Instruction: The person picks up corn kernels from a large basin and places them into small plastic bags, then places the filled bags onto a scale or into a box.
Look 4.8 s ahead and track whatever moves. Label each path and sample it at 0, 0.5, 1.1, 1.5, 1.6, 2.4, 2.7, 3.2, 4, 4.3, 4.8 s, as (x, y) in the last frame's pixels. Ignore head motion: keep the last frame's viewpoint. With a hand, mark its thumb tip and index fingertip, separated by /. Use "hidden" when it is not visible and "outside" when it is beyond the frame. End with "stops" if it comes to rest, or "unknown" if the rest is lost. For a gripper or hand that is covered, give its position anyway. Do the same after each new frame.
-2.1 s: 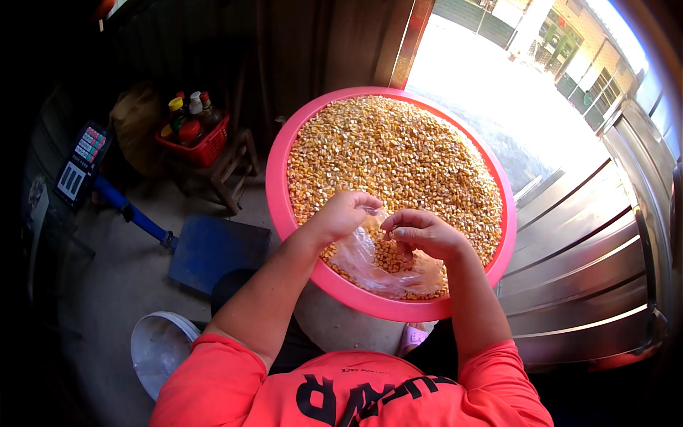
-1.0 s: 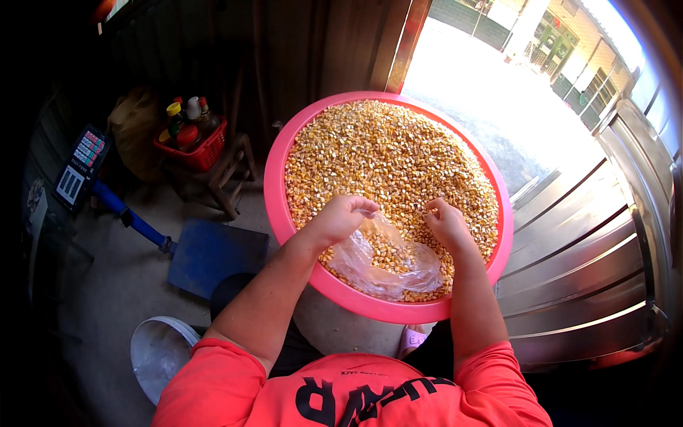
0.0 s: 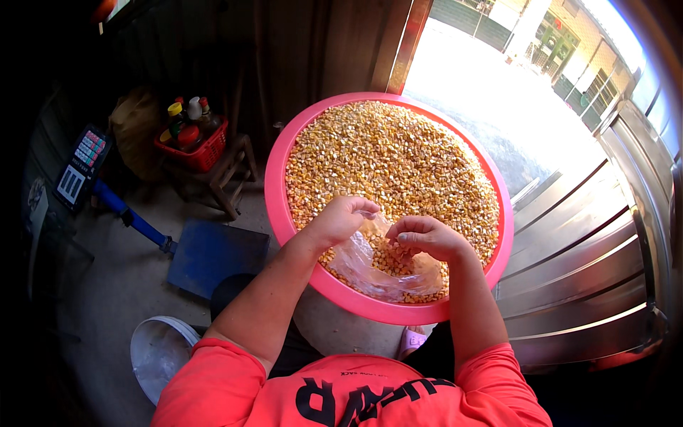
right hand: (400, 237)/(391, 237) (404, 236)/(393, 239) (411, 220)/(401, 216) (405, 240)/(405, 234) (400, 244)/(401, 239) (403, 239)/(388, 230) (399, 246)/(380, 233) (412, 219)/(407, 213) (401, 235)/(397, 231) (399, 242)/(387, 237) (408, 233)/(393, 228)

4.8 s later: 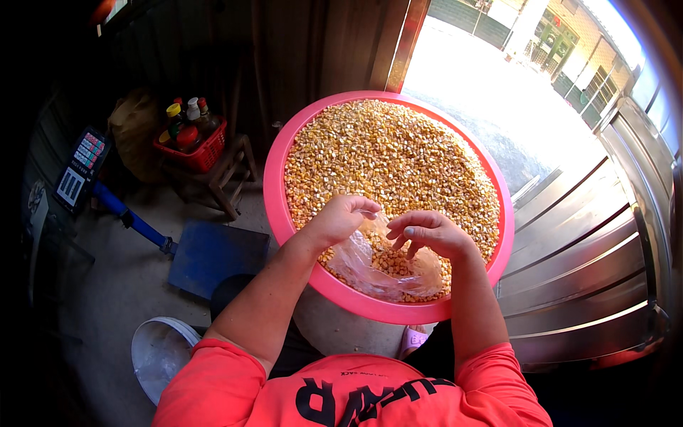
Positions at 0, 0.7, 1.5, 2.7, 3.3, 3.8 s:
clear plastic bag of corn kernels: (384, 262) (382, 263) (382, 264) (384, 262) (383, 249) (378, 244)
left hand: (364, 217)/(379, 210) (372, 221)/(381, 212) (364, 218)/(379, 209) (363, 215)/(382, 209) (356, 204)/(377, 197) (343, 193)/(362, 187)
right hand: (408, 231)/(393, 227) (401, 245)/(400, 238) (399, 245)/(385, 238) (399, 241)/(392, 230) (409, 209)/(410, 212) (406, 219)/(408, 219)

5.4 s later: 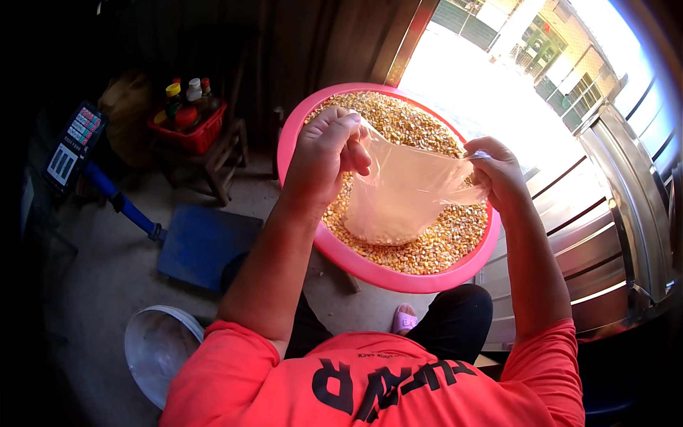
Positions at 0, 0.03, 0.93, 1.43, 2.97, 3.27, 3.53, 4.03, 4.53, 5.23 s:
clear plastic bag of corn kernels: (399, 192) (398, 190) (419, 176) (421, 171) (196, 246) (196, 247) (191, 244) stops
left hand: (354, 116)/(355, 132) (353, 116)/(355, 132) (402, 95)/(408, 80) (474, 73)/(479, 68) (168, 222)/(169, 223) (187, 220)/(190, 219) (261, 219)/(265, 215) (287, 236)/(289, 233) stops
right hand: (472, 155)/(467, 149) (474, 152)/(470, 146) (512, 133)/(501, 118) (478, 74)/(459, 50) (436, 230)/(431, 228) stops

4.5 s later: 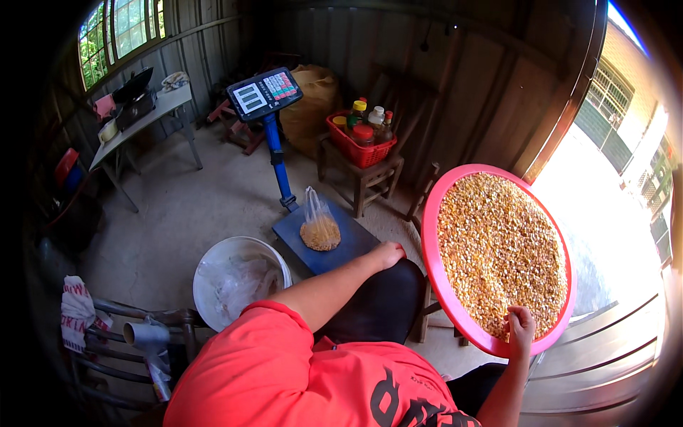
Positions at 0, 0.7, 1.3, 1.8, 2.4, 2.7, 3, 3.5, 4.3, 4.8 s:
clear plastic bag of corn kernels: (318, 226) (318, 226) (318, 226) (318, 226) (318, 229) (318, 235) (321, 228) (357, 200) (528, 270) (508, 293)
left hand: (401, 260)/(403, 259) (397, 259)/(399, 259) (387, 260)/(389, 262) (324, 223)/(322, 224) (312, 206)/(308, 200) (313, 221)/(311, 223) (311, 204)/(311, 208) (340, 135)/(339, 141) (530, 191)/(532, 189) (509, 286)/(511, 283)
right hand: (513, 314)/(510, 310) (512, 315)/(509, 312) (513, 318)/(511, 316) (515, 322)/(513, 319) (509, 327)/(506, 324) (502, 320)/(501, 318) (503, 317)/(502, 313) stops

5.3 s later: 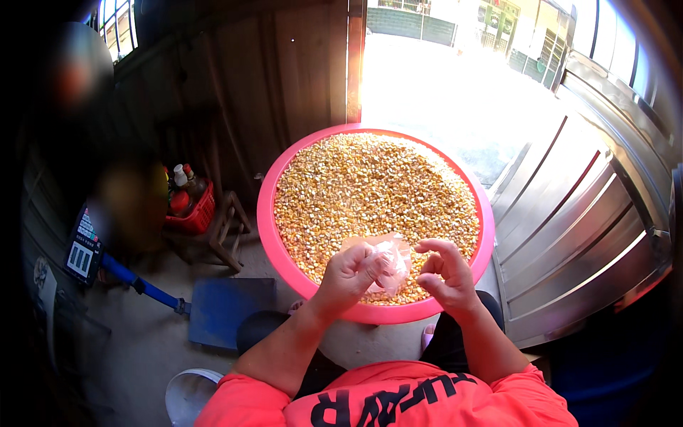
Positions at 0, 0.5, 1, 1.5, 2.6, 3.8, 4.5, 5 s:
clear plastic bag of corn kernels: (388, 265) (389, 278) (378, 269) (396, 278) (373, 273) (386, 291) (414, 314) (395, 289)
left hand: (384, 261)/(387, 267) (374, 259)/(380, 249) (337, 248)/(342, 231) (352, 259)/(364, 250) (400, 296)/(400, 300) (394, 275)/(406, 275) (396, 291)/(391, 307) (385, 268)/(398, 265)
right hand: (419, 276)/(422, 246) (422, 265)/(415, 264) (459, 242)/(452, 238) (465, 263)/(463, 250) (410, 297)/(413, 290) (391, 314)/(380, 314) (394, 278)/(394, 271) (415, 277)/(413, 274)

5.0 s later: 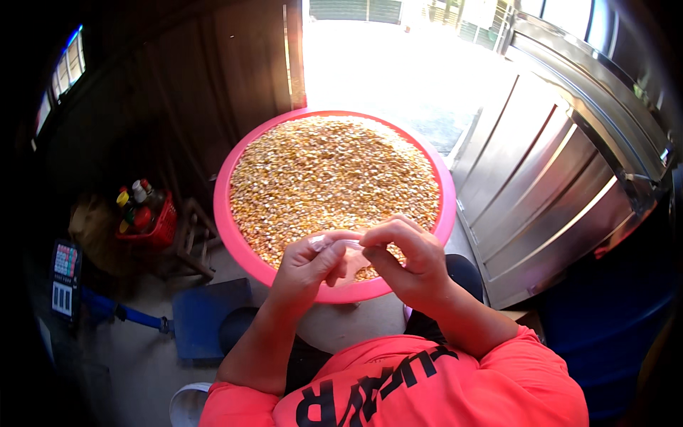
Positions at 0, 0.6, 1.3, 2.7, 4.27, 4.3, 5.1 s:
clear plastic bag of corn kernels: (351, 262) (345, 250) (344, 254) (337, 267) (545, 363) (544, 368) (535, 364)
left hand: (341, 244)/(354, 238) (325, 233)/(344, 229) (335, 252)/(355, 229) (341, 247)/(331, 242) (302, 239)/(304, 234) (300, 240)/(302, 235) (289, 239)/(291, 237)
right hand: (371, 247)/(368, 243) (361, 261)/(355, 257) (360, 234)/(343, 229) (343, 260)/(339, 247) (574, 349)/(573, 351) (571, 354)/(571, 356) (561, 361)/(560, 362)

